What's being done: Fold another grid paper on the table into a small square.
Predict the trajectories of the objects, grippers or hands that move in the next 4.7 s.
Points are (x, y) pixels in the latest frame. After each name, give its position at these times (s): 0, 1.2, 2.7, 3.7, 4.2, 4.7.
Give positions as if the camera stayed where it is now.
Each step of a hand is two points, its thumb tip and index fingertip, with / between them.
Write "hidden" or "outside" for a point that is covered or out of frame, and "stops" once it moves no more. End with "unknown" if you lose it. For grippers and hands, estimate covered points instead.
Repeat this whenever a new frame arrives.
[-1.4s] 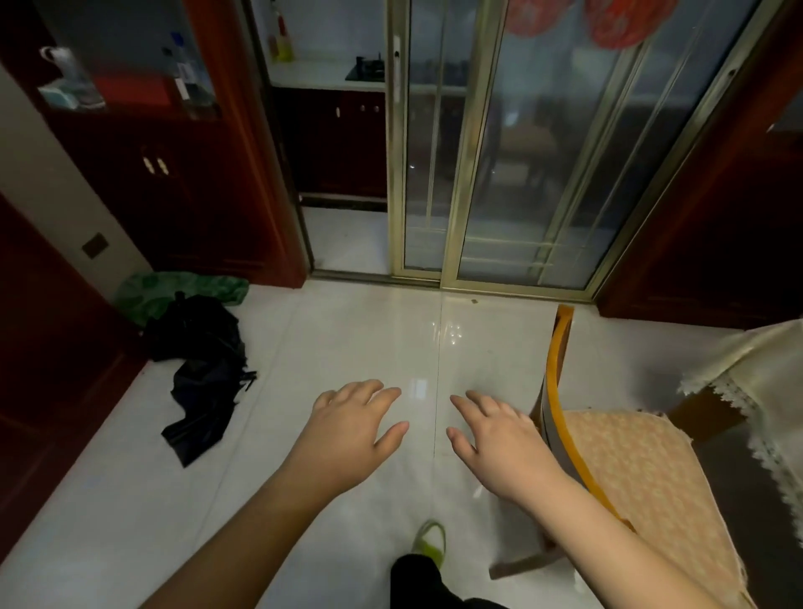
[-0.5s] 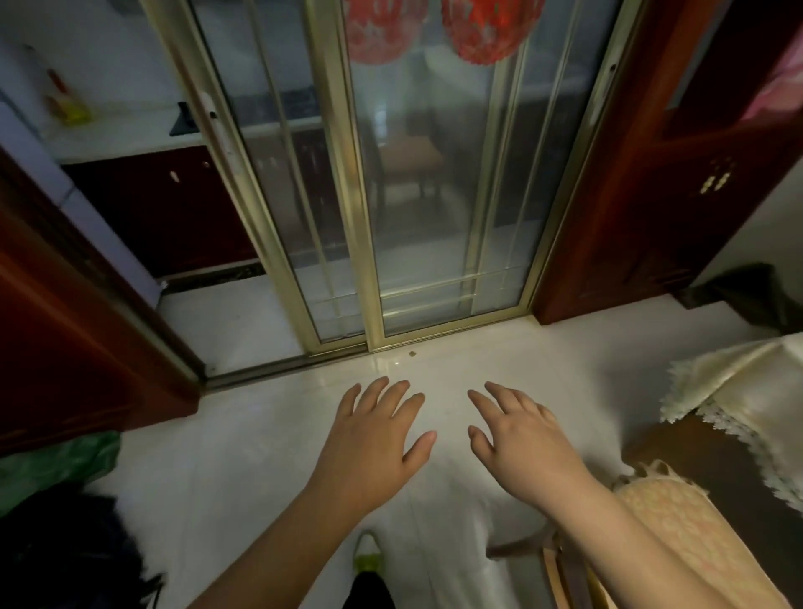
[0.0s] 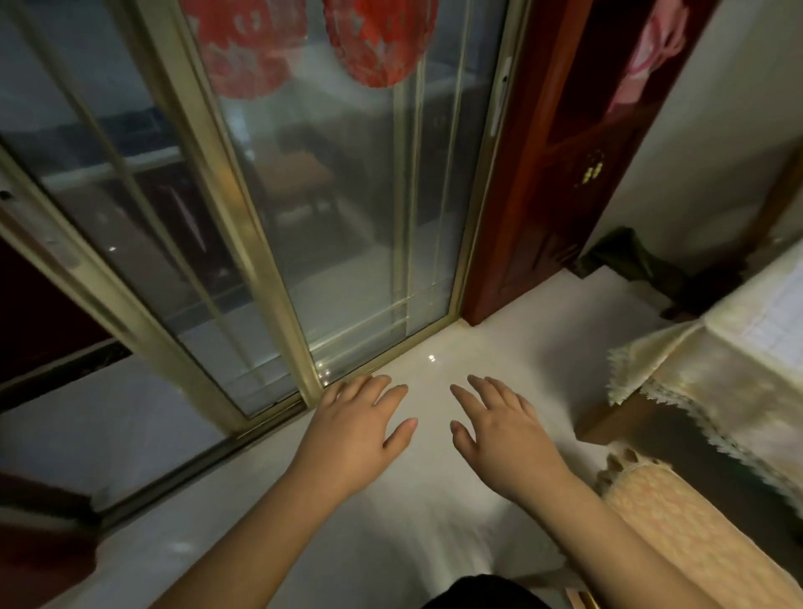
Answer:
left hand: (414, 417)/(407, 381) (570, 197)/(568, 200) outside outside outside outside
right hand: (449, 413)/(451, 374) (587, 214)/(599, 207) outside outside outside outside

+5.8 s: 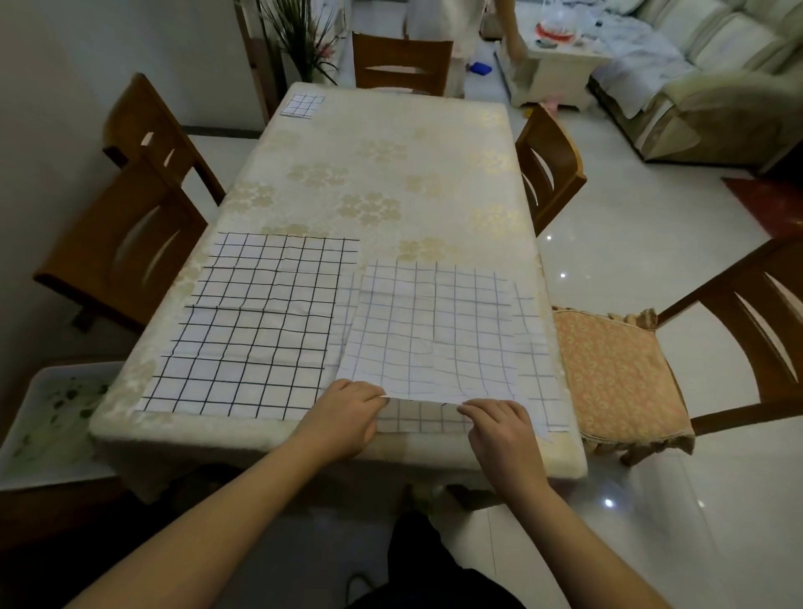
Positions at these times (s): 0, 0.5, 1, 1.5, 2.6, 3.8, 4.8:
white grid paper with black lines: (434, 331) (429, 354) (429, 359) (412, 362) (417, 366) stops
left hand: (368, 427)/(381, 406) (372, 413)/(377, 414) (377, 336)/(380, 337) (382, 316)/(378, 304) (382, 388)/(379, 361) (371, 411)/(390, 385) (325, 439)/(350, 405)
right hand: (477, 428)/(460, 409) (492, 414)/(475, 404) (476, 346)/(468, 321) (440, 310)/(437, 285) (458, 370)/(462, 344) (434, 401)/(428, 387) (521, 460)/(512, 436)

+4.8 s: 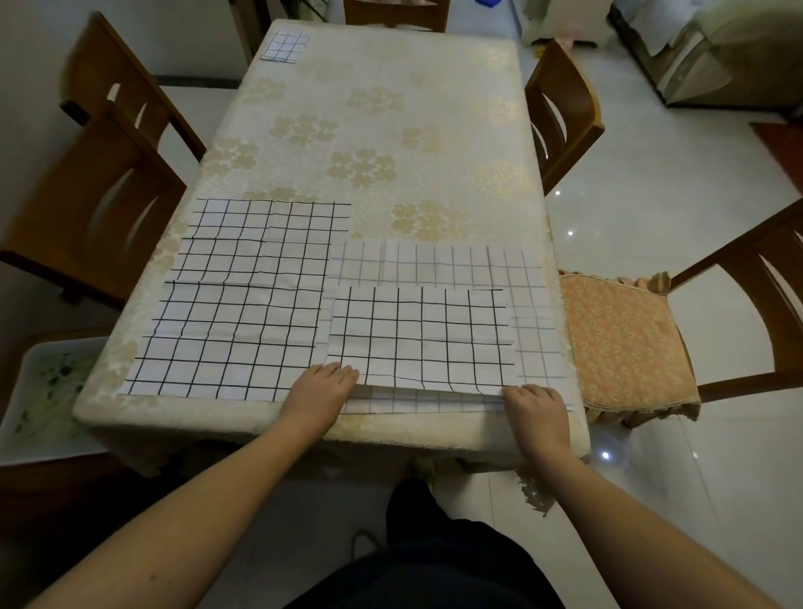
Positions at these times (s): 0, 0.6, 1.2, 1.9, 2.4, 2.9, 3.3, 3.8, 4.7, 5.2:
white grid paper with black lines: (422, 339) (423, 353) (427, 346) (429, 345) (459, 340) (477, 348) (472, 355) (477, 353) (473, 371) (464, 373)
left hand: (317, 421)/(343, 386) (326, 389)/(342, 381) (347, 354)/(343, 345) (353, 358)/(360, 332) (439, 328)/(454, 303) (453, 325)/(454, 319) (425, 340)/(418, 337) (442, 339)/(436, 331) (416, 344)/(432, 342) (429, 340)/(425, 335)
right hand: (522, 439)/(513, 414) (489, 415)/(480, 387) (432, 370)/(425, 339) (436, 370)/(426, 341) (468, 334)/(453, 324) (517, 315)/(515, 316) (502, 342)/(522, 320) (503, 343)/(519, 323) (535, 322)/(531, 319) (492, 332)/(486, 325)

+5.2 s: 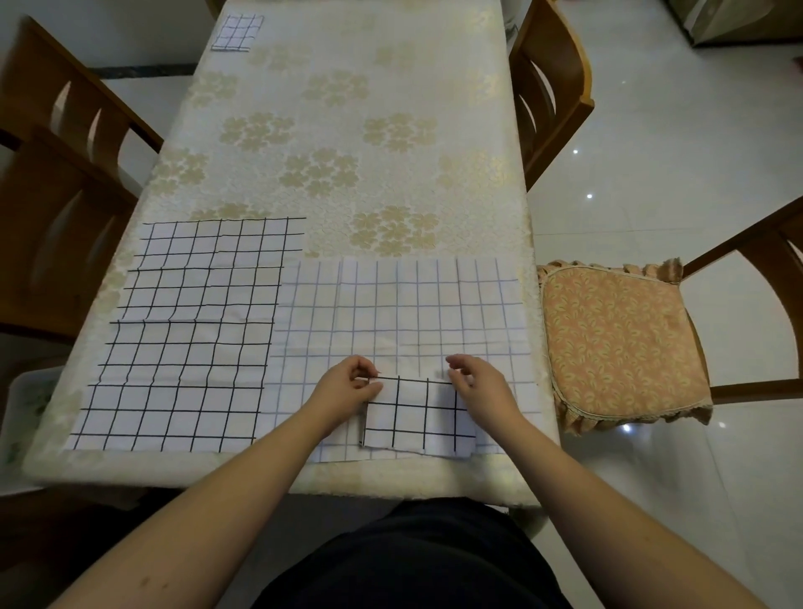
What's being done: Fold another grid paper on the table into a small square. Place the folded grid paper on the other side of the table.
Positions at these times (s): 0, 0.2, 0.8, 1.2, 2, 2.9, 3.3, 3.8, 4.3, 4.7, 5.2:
white grid paper with black lines: (420, 417) (417, 421) (409, 396) (414, 396) (417, 397) (413, 394) (397, 429) (375, 539) outside outside outside
left hand: (380, 381)/(376, 376) (381, 386)/(382, 367) (363, 372)/(364, 348) (393, 412)/(381, 371) (373, 381)/(370, 350) (363, 376)/(362, 362) (343, 421)/(350, 411) (314, 498)/(317, 480) (422, 577)/(431, 548) outside outside
right hand: (452, 368)/(448, 356) (417, 384)/(419, 366) (434, 373)/(437, 347) (431, 402)/(440, 365) (440, 375)/(445, 344) (444, 368)/(453, 377) (437, 411)/(433, 412) (432, 545)/(439, 518) outside outside outside

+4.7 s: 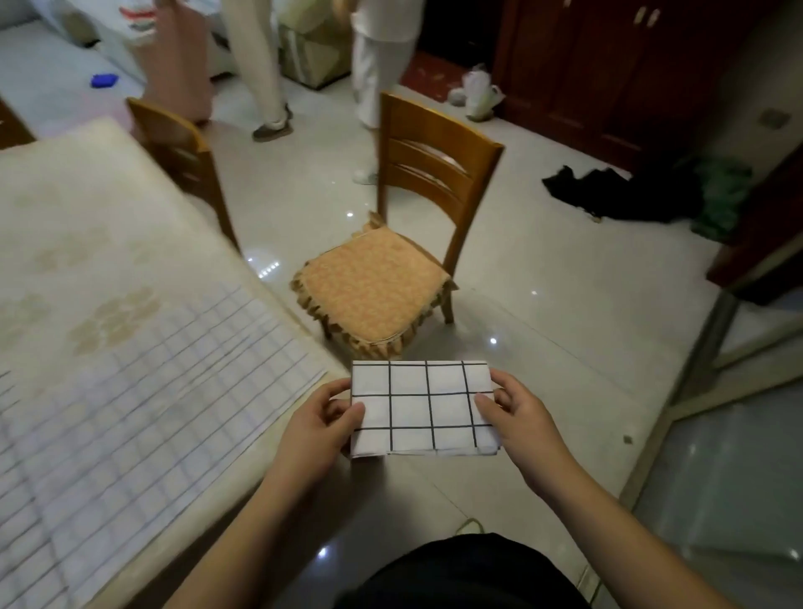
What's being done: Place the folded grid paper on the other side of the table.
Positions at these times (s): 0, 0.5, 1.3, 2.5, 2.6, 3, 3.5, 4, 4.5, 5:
white grid paper with black lines: (423, 408) (554, 325) (547, 192) (617, 112) (610, 105) (585, 76) (577, 54) (548, 39) (473, 39) (423, 34)
left hand: (360, 406)/(360, 381) (496, 315)/(491, 287) (502, 177)/(500, 161) (577, 106)/(578, 101) (570, 101)/(571, 96) (551, 78)/(550, 72) (549, 54)/(545, 52) (525, 45)/(521, 42) (456, 50)/(450, 48) (411, 45)/(403, 48)
right hand: (477, 397)/(472, 372) (607, 320)/(613, 294) (589, 199)/(603, 174) (650, 112)/(647, 106) (642, 104)/(639, 98) (613, 72)/(610, 66) (598, 52)/(596, 46) (565, 32)/(560, 29) (485, 28)/(479, 28) (432, 23)/(426, 21)

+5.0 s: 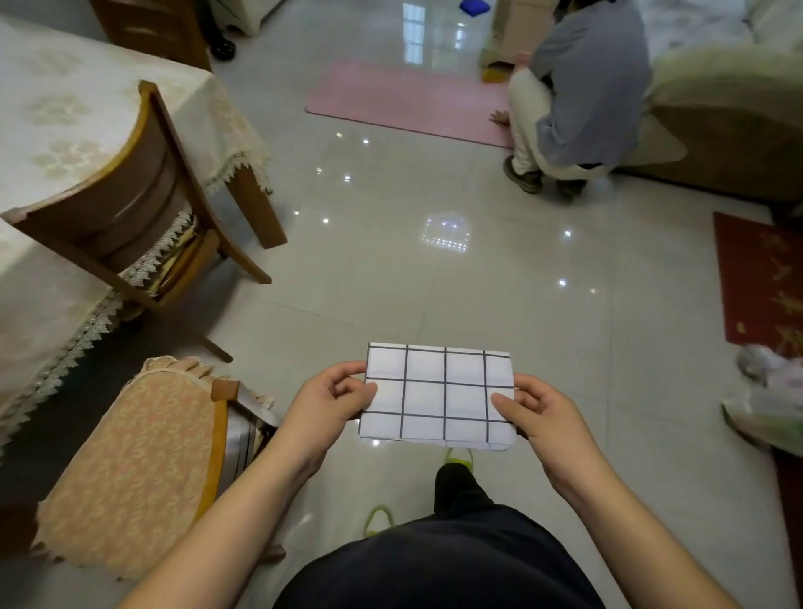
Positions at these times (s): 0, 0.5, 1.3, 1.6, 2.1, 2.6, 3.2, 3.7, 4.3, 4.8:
white grid paper with black lines: (438, 394) (431, 278) (269, 204) (250, 175) (257, 76) (229, 26) outside outside outside outside
left hand: (370, 390)/(373, 370) (374, 288)/(365, 275) (219, 228)/(208, 218) (205, 201)/(194, 192) (218, 92)/(209, 86) (194, 42)/(188, 42) outside outside outside outside
right hand: (494, 398)/(490, 379) (477, 263)/(469, 249) (305, 181)/(296, 174) (281, 151)/(272, 146) (284, 58)/(274, 52) (253, 11)/(243, 1) outside outside outside outside

